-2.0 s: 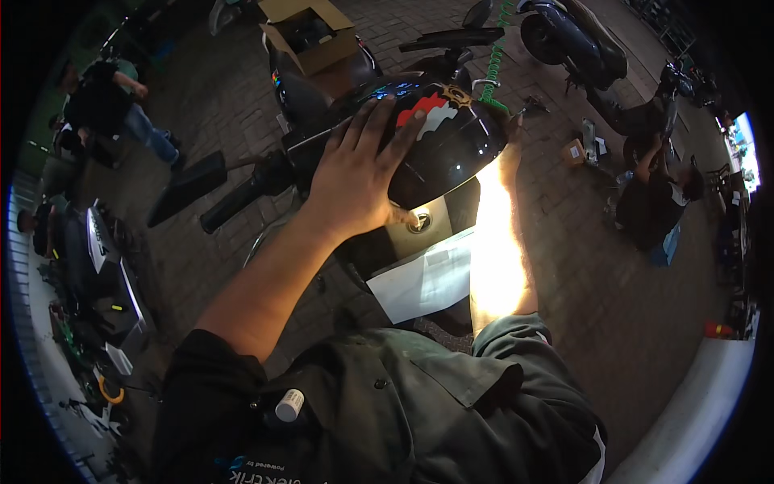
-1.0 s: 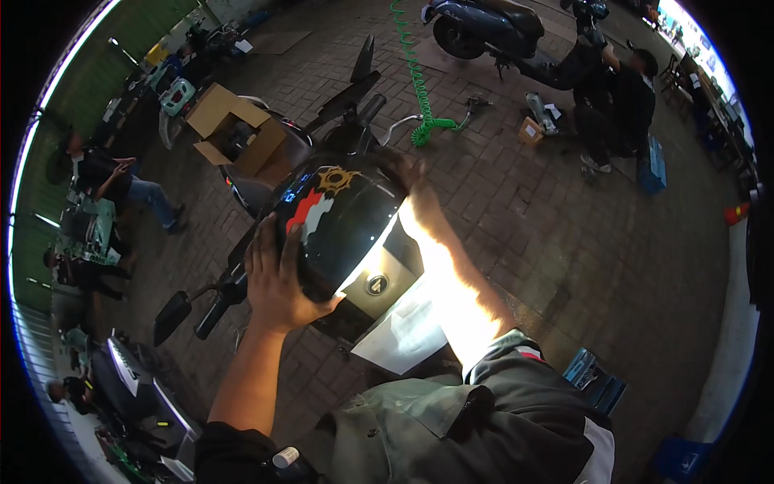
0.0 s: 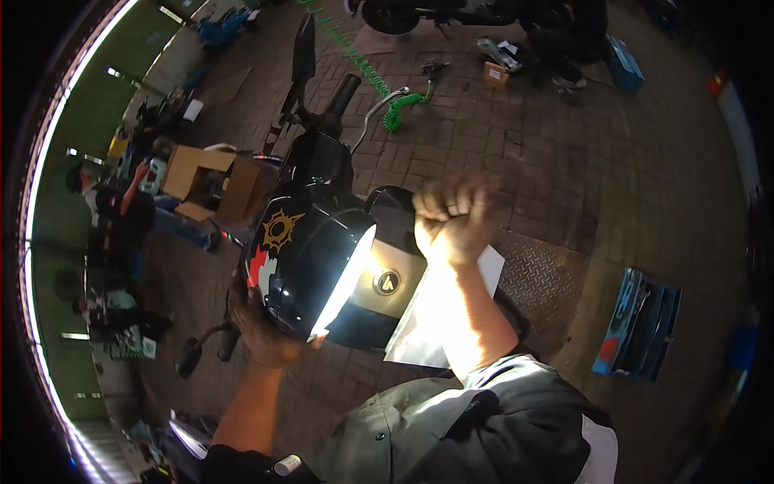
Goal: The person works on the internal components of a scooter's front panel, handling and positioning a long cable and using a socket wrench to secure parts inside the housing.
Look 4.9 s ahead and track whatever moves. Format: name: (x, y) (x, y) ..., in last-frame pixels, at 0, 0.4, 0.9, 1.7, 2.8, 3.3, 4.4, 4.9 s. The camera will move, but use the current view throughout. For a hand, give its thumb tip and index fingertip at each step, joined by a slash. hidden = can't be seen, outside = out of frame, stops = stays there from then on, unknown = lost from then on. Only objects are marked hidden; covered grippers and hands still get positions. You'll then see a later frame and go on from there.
black scooter handlebar with headlight cowl: (302, 248) (298, 255) (296, 261) (290, 260) (294, 272) (298, 260) (288, 253) (320, 255)
left hand: (323, 329)/(251, 285) (331, 331)/(266, 274) (324, 332)/(257, 289) (347, 321)/(266, 256) (331, 304)/(266, 235) (338, 284)/(281, 219) (333, 285)/(274, 221) (350, 268)/(285, 205)
right hand: (495, 176)/(465, 209) (445, 202)/(424, 227) (540, 214)/(507, 224) (361, 218)/(334, 200) (451, 192)/(419, 167) (429, 249)/(419, 197) (385, 336)/(424, 276) (388, 276)/(370, 204)

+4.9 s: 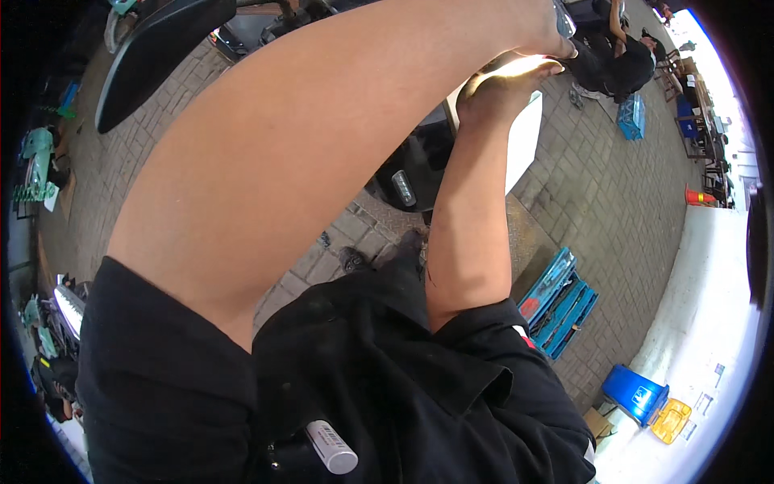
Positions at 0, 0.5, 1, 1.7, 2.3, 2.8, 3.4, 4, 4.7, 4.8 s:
black scooter handlebar with headlight cowl: (503, 19) (512, 43) (515, 29) (504, 18) outside (485, 5) outside outside outside outside
left hand: (562, 45)/outside (584, 42)/outside (587, 27)/outside (573, 12)/outside (560, 19)/outside (525, 44)/outside (532, 69)/outside (512, 72)/outside (455, 101)/outside (451, 92)/outside
right hand: (566, 78)/(535, 28) (593, 116)/(572, 82) (584, 112)/(563, 81) (559, 72)/(551, 56) (562, 46)/(525, 17) outside (565, 29)/(540, 13) (574, 18)/outside (538, 68)/outside (539, 59)/outside

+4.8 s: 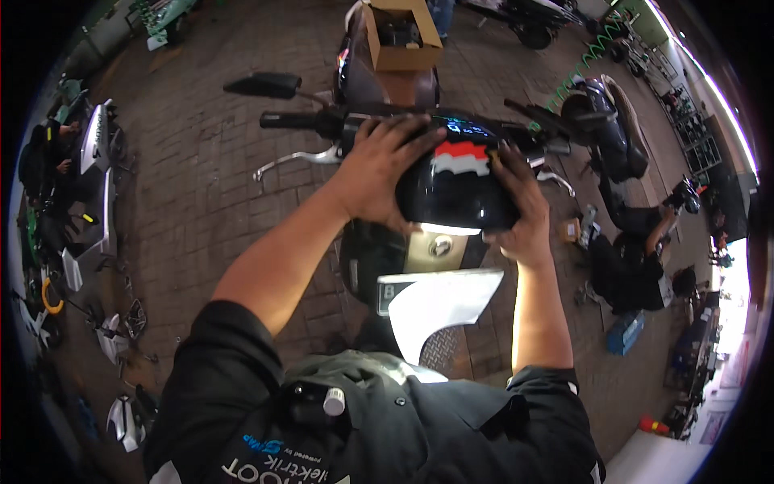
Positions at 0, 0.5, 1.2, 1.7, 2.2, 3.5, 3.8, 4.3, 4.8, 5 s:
black scooter handlebar with headlight cowl: (453, 167) (450, 164) (483, 149) (463, 165) (466, 174) (437, 176) (458, 166) (452, 173) stops
left hand: (413, 229)/(441, 129) (386, 248)/(385, 224) (459, 255)/(459, 206) (421, 212)/(429, 199) (336, 198)/(327, 167) (338, 182)/(319, 127) (347, 226)/(346, 199) (344, 402)/(327, 390) (340, 410)/(322, 397) (385, 350)/(377, 331)
right hand: (476, 236)/(495, 161) (502, 203)/(509, 143) (549, 183)/(547, 149) (549, 200)/(530, 159) (479, 248)/(448, 216) (474, 255)/(432, 225) (508, 260)/(477, 227) outside (482, 372)/(490, 359) (495, 372)/(500, 360)

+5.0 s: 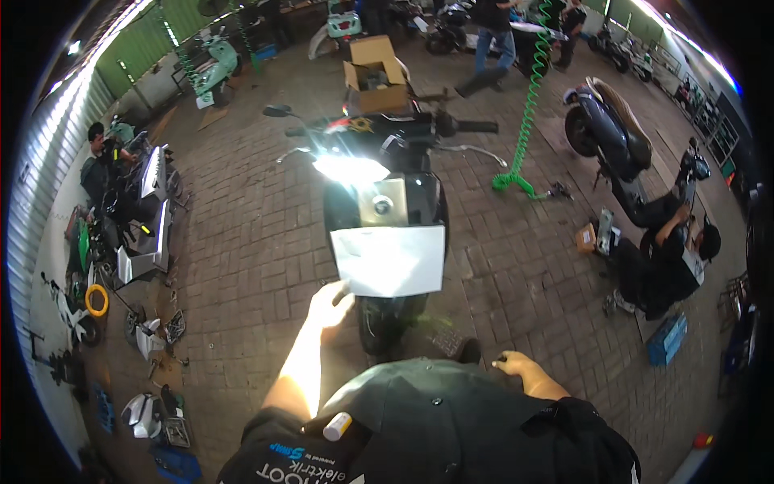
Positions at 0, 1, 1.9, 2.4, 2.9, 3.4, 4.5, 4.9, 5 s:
left hand: (350, 297)/(347, 284) (314, 167)/(292, 165) (483, 303)/(473, 321) (468, 229)/(455, 244) (486, 233)/(482, 251) (507, 180)/(509, 197) (469, 179)/(469, 184) (466, 189)/(453, 198) (466, 187)/(452, 202)
right hand: (492, 364)/(501, 356) (564, 285)/(560, 283) (523, 141)/(518, 141) (472, 141)/(464, 144) (427, 88)/(422, 93) (422, 79)/(421, 87) (431, 79)/(431, 87) (426, 110)/(425, 120) (416, 132)/(414, 143)

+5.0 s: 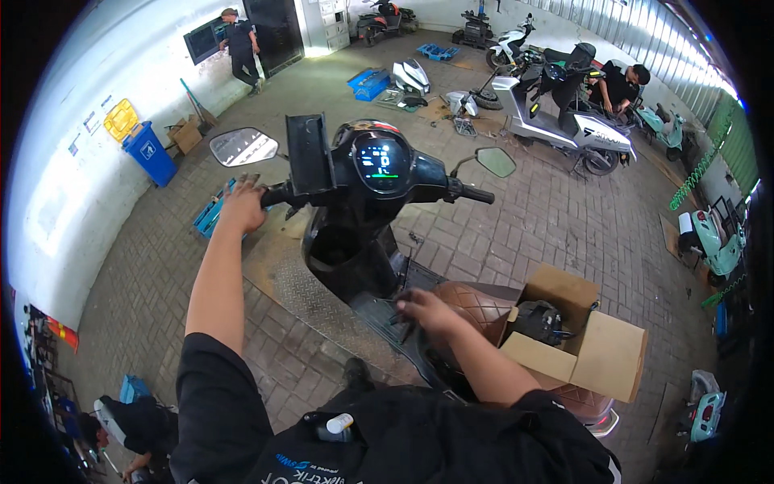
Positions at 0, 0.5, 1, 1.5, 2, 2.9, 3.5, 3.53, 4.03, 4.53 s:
left hand: (262, 212)/(263, 190) (285, 219)/(270, 208) (286, 218)/(277, 199) (279, 217)/(274, 198) (271, 217)/(265, 197) (286, 213)/(278, 183) (276, 215)/(276, 182) (275, 215)/(276, 183) (273, 217)/(273, 192) (261, 233)/(274, 200)
right hand: (400, 304)/(396, 300) (411, 228)/(407, 227) (411, 217)/(407, 219) (405, 202)/(401, 206) (386, 320)/(395, 321) (400, 377)/(413, 376) (395, 374)/(406, 372) (396, 373)/(407, 370) (400, 366)/(407, 363) (386, 378)/(403, 386)

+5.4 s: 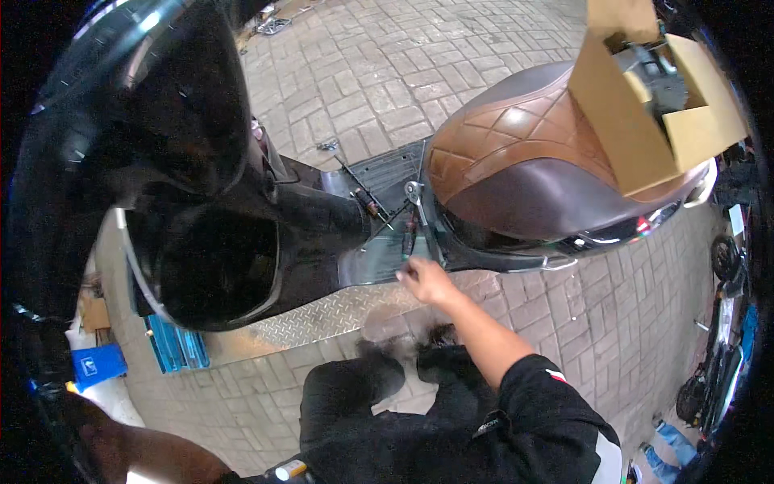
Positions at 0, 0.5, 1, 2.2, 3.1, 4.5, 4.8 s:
black scooter handlebar with headlight cowl: (109, 85) (105, 95) (100, 116) hidden (107, 159) stops
black T-handle socket wrench: (362, 189) (358, 190) (363, 189) (409, 291) (396, 309) (343, 370) (356, 359)
right hand: (401, 276)/(405, 264) (378, 202)/(379, 194) (369, 207)/(376, 196) (427, 288)/(426, 267) (425, 319)/(430, 302) (408, 329)/(411, 318) (419, 319)/(420, 307)

